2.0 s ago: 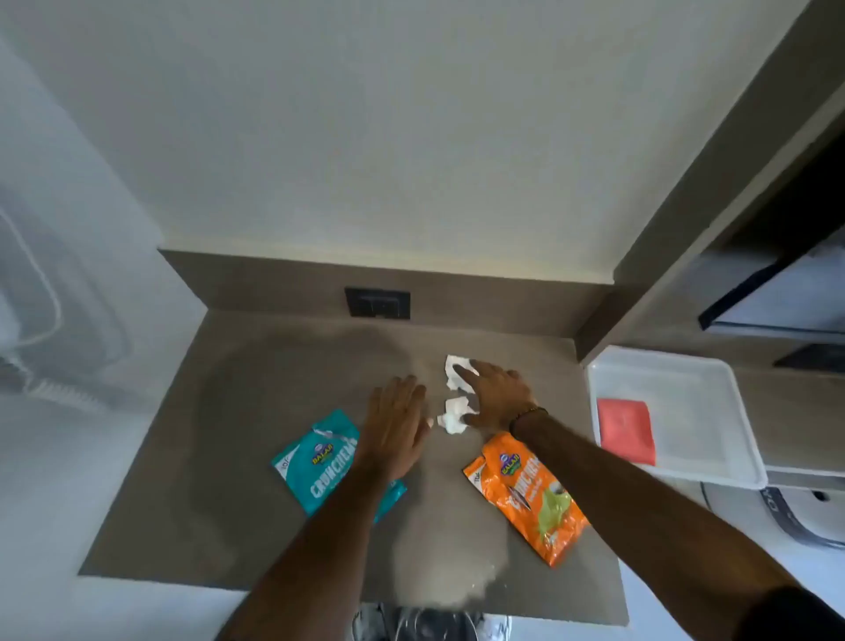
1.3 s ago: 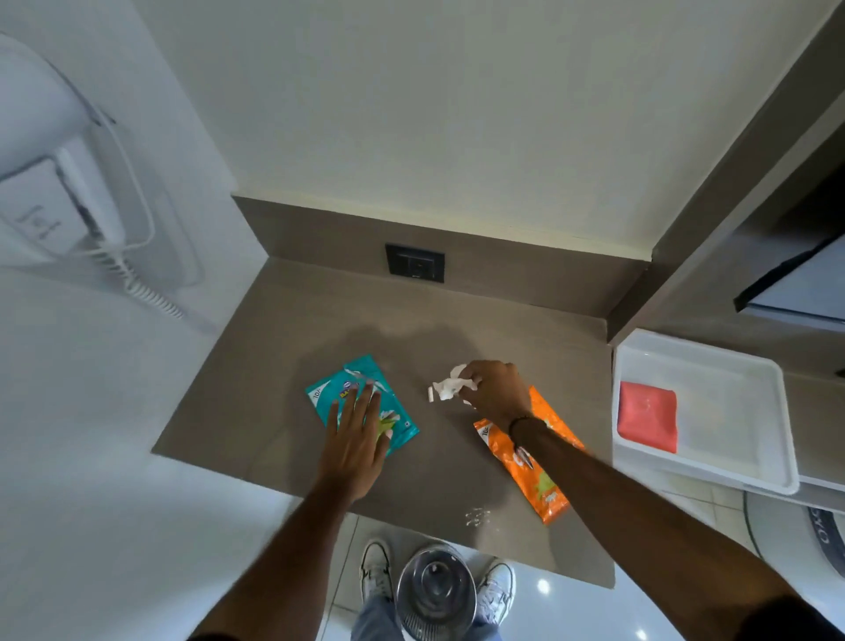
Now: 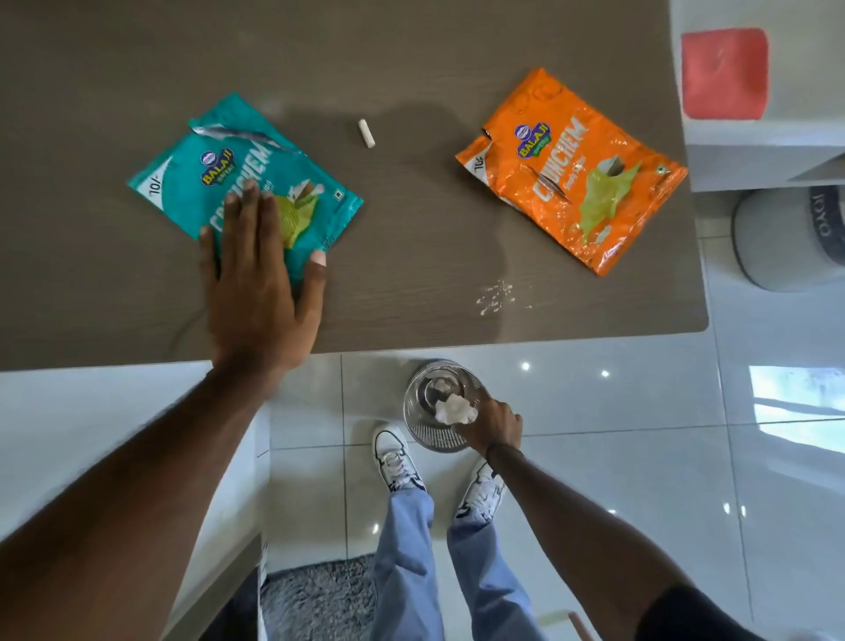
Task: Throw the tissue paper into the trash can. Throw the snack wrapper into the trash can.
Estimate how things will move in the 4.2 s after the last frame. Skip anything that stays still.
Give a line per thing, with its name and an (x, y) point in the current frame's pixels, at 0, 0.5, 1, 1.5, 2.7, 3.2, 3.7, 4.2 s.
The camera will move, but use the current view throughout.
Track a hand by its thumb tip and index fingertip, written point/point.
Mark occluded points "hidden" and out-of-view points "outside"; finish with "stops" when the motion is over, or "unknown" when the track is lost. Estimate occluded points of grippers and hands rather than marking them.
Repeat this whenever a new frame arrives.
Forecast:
crumpled white tissue paper: (456, 410) (439, 395) stops
teal snack wrapper: (246, 182) (246, 182) (246, 182) (252, 172) (598, 193) (451, 174) (491, 444) (461, 415)
orange snack wrapper: (572, 169) (572, 169) (572, 169) (572, 169) (593, 270) (520, 296) (472, 408) (466, 388)
left hand: (308, 250)/(256, 196) (311, 247)/(259, 198) (223, 244)/(182, 222) (221, 183)/(185, 207) (588, 158)/(569, 144) (400, 171)/(420, 138) (284, 250)/(239, 217) (286, 238)/(228, 200)
right hand: (458, 424)/(469, 394) (453, 406)/(450, 396) (311, 200)/(323, 174) (313, 155)/(294, 147) (626, 172)/(617, 157) (534, 222)/(509, 190) (585, 450)/(548, 429) (491, 419)/(478, 402)

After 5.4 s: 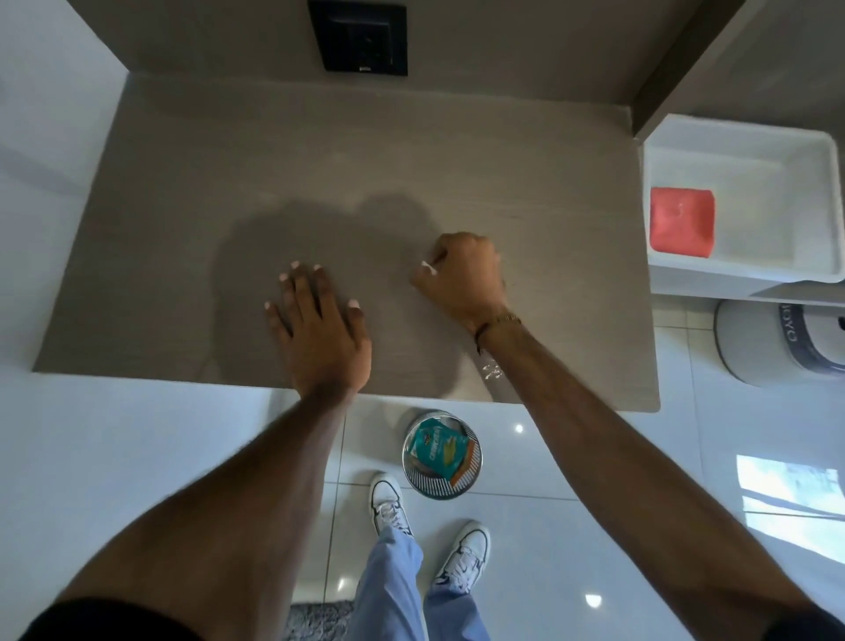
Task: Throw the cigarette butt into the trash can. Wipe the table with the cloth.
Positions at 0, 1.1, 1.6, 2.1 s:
folded red cloth: (681, 221) (681, 221) (681, 221) (661, 201)
left hand: (344, 300)/(309, 268) (351, 281)/(311, 250) (583, 228)/(558, 200) (657, 193)/(669, 147)
right hand: (425, 267)/(434, 265) (510, 411)/(510, 408) (697, 241)/(709, 226) (688, 193)/(699, 192)

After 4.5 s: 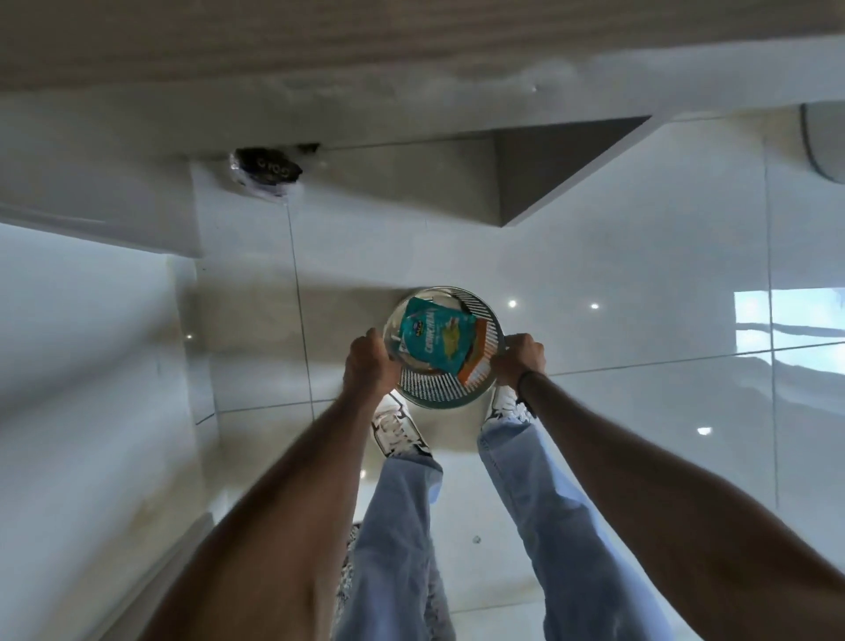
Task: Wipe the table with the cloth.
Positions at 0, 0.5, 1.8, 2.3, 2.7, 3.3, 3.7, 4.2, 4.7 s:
teal snack wrapper: (437, 336) (452, 469) (438, 366) (377, 407) (349, 447) (323, 433) (368, 397) (406, 348) (423, 340)
orange snack wrapper: (475, 350) (557, 481) (586, 336) (538, 427) (499, 484) (472, 475) (523, 438) (477, 349) (460, 337)
folded red cloth: outside outside outside (598, 103) hidden outside outside stops
round steel trash can: (442, 348) (478, 510) (498, 387) (411, 453) (366, 508) (334, 499) (383, 453) (423, 372) (426, 351)
left hand: (398, 356)/(381, 348) (361, 502)/(355, 476) (304, 442)/(316, 430) (230, 513)/(237, 468) (177, 563)/(172, 505) (162, 579)/(144, 524) (204, 521)/(200, 471) (347, 393)/(345, 378) (397, 389)/(402, 378)
right hand: (498, 353)/(495, 357) (620, 474)/(600, 456) unknown

